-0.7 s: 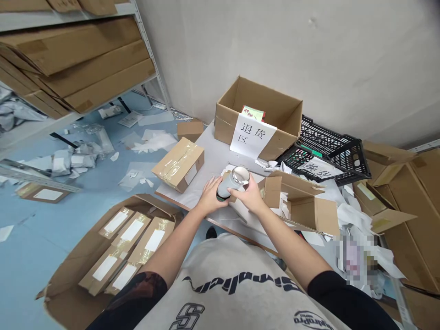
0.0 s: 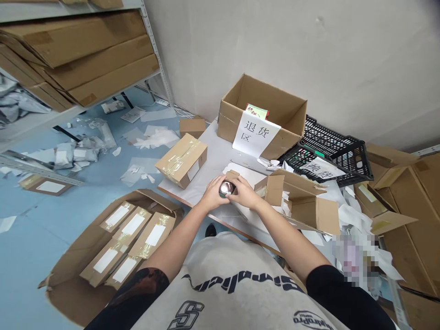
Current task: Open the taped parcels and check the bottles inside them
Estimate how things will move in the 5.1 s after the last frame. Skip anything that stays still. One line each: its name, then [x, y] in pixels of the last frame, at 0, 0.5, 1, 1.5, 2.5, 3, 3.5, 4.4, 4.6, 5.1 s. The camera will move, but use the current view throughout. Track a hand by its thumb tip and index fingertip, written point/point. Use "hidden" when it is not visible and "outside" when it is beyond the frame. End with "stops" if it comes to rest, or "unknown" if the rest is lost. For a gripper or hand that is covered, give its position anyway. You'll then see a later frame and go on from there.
green and pink product box: [225, 193] [226, 192] [225, 191] [225, 190] [223, 191] [223, 191] [224, 192] [229, 185] [231, 183] [242, 154]
left hand: [227, 198]/[227, 177] [229, 197]/[227, 178] [231, 197]/[226, 183] [227, 195]/[222, 180] [224, 198]/[225, 185] [222, 198]/[225, 187] [220, 198]/[219, 183] [224, 195]/[222, 181] [225, 194]/[224, 180] [235, 171]/[230, 154]
right hand: [228, 195]/[226, 181] [232, 191]/[239, 172] [236, 179]/[240, 177] [235, 177]/[233, 176] [226, 195]/[224, 192] [226, 200]/[223, 193] unknown

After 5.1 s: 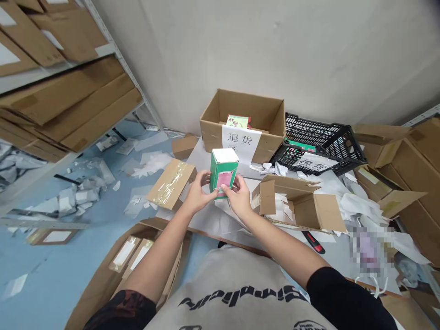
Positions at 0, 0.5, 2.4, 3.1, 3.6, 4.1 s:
green and pink product box: [223, 171] [321, 141] [331, 150] [326, 152] stops
open cardboard box with white padding: [296, 204] [296, 204] [296, 204] [296, 204] [320, 188] outside
left hand: [219, 190]/[212, 174] [314, 155]/[308, 136] [327, 151]/[327, 144] [260, 185]/[254, 181] [299, 188]/[293, 181] [304, 188]/[299, 183]
right hand: [224, 185]/[230, 174] [318, 157]/[328, 142] [324, 150]/[326, 145] [354, 197]/[340, 196] unknown

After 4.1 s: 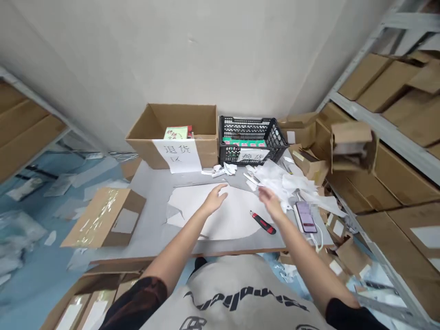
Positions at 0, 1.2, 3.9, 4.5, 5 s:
taped cardboard parcel: [105, 218] [140, 215] [230, 202] stops
red and black utility knife: [263, 223] [263, 223] [263, 223] [263, 223] [259, 210]
left hand: [231, 184]/[230, 180] [133, 230]/[135, 230] unknown
right hand: [259, 191]/[261, 183] [144, 221]/[151, 211] [236, 216]/[240, 204] [234, 214]/[234, 196] [252, 205]/[252, 200]

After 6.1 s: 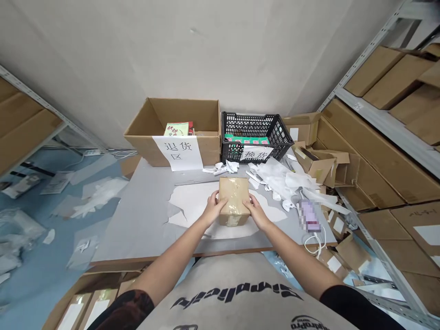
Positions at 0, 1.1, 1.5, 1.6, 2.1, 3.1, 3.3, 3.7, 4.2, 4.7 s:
taped cardboard parcel: [234, 201] [232, 210] [234, 209] [234, 208] [238, 201] [231, 206] [234, 193] [229, 208] [233, 201] [231, 204]
left hand: [225, 198]/[220, 192] [225, 212]/[219, 205] [228, 211]/[223, 200] [227, 211]/[222, 199] [225, 200]/[225, 197] [226, 208]/[221, 197] [218, 196]/[219, 193] [221, 201]/[218, 199] [223, 202]/[217, 196] [216, 203]/[218, 204]
right hand: [245, 201]/[245, 193] [243, 207]/[243, 204] [248, 204]/[245, 203] [254, 199]/[252, 201] [246, 203]/[246, 196] [242, 199]/[241, 198] [254, 190]/[251, 194] [241, 205]/[239, 199] [242, 202]/[243, 199] [239, 208]/[237, 201]

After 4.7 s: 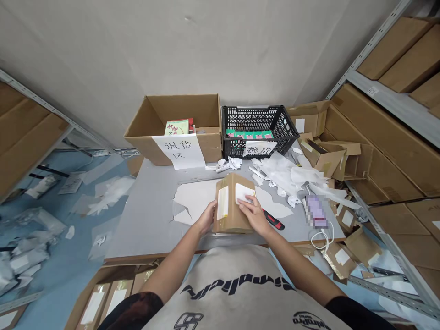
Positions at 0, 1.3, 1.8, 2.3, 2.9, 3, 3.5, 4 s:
taped cardboard parcel: [234, 203] [232, 200] [224, 203] [232, 198] [232, 201] [233, 199] [231, 200] [233, 205]
red and black utility knife: [274, 220] [274, 220] [274, 220] [274, 220] [267, 216] [268, 214] [243, 191] [258, 195]
right hand: [241, 207]/[239, 200] [242, 207]/[241, 200] [238, 211]/[237, 202] [234, 223]/[230, 211] [268, 222]/[269, 215] [269, 220]/[270, 214] [244, 199]/[242, 191] [260, 201]/[262, 193]

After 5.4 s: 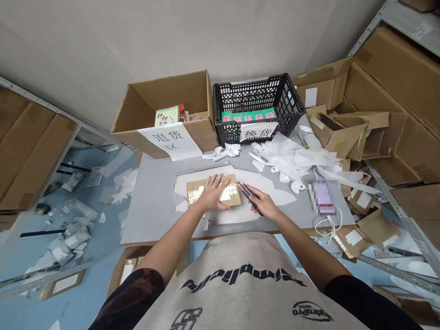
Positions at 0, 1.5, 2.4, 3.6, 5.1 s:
taped cardboard parcel: [214, 192] [215, 192] [213, 193] [224, 194] [214, 193]
red and black utility knife: [250, 196] [260, 208] [253, 200] [253, 171] [252, 200]
left hand: [228, 210]/[229, 180] [229, 211]/[231, 180] [228, 211]/[230, 180] [230, 215]/[247, 197] [228, 211]/[231, 180]
right hand: [249, 196]/[246, 185] [256, 206]/[249, 194] [252, 199]/[247, 188] [248, 177]/[253, 173] [250, 196]/[249, 186]

